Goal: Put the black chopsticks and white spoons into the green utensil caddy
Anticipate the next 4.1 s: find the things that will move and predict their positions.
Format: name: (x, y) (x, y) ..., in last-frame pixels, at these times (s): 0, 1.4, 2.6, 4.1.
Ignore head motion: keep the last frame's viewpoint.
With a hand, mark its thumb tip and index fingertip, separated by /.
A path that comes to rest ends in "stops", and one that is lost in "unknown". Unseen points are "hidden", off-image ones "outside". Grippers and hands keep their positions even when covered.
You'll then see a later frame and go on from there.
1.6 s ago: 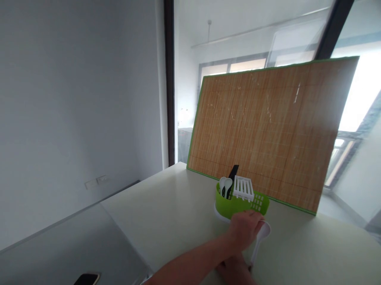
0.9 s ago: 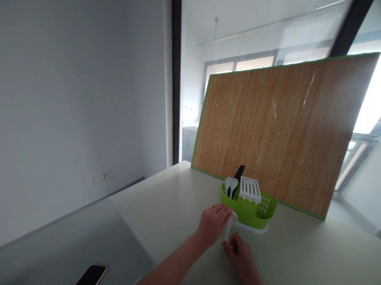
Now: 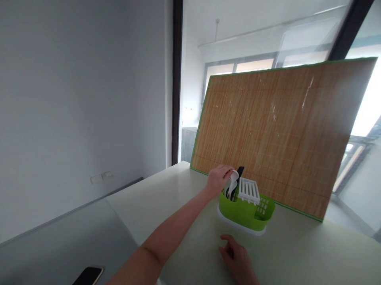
green utensil caddy: (246, 211) (246, 211) (242, 207) (360, 243)
left hand: (232, 172)/(234, 171) (212, 205)/(212, 209) (214, 222)/(213, 225) (214, 217)/(209, 224)
right hand: (223, 249)/(220, 239) (223, 250)/(220, 241) (251, 224)/(255, 215) outside

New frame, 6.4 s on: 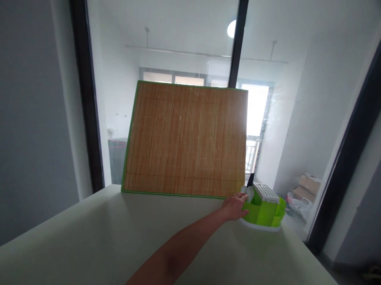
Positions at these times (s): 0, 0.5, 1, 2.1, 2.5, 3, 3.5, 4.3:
green utensil caddy: (264, 211) (257, 211) (217, 231) (186, 246) stops
bunch of white spoons: (248, 193) (248, 193) (248, 193) (171, 219) (169, 222) (123, 201) outside outside
left hand: (249, 213)/(249, 196) (245, 211)/(241, 207) (196, 228)/(194, 220) (179, 215)/(180, 201) (177, 215)/(178, 209) (138, 179)/(139, 178) (63, 260)/(76, 249) (92, 239)/(87, 234)

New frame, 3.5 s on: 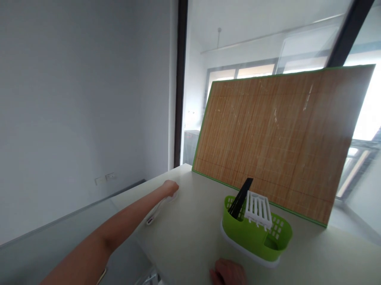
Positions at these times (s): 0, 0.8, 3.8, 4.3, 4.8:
bunch of white spoons: (158, 208) (166, 210) (162, 210) stops
bunch of black chopsticks: (240, 198) (240, 198) (145, 207) (149, 208) (149, 208)
left hand: (171, 199)/(175, 195) (182, 194)/(179, 189) (166, 195)/(166, 195) (196, 189)/(198, 186) (272, 251)/(273, 249)

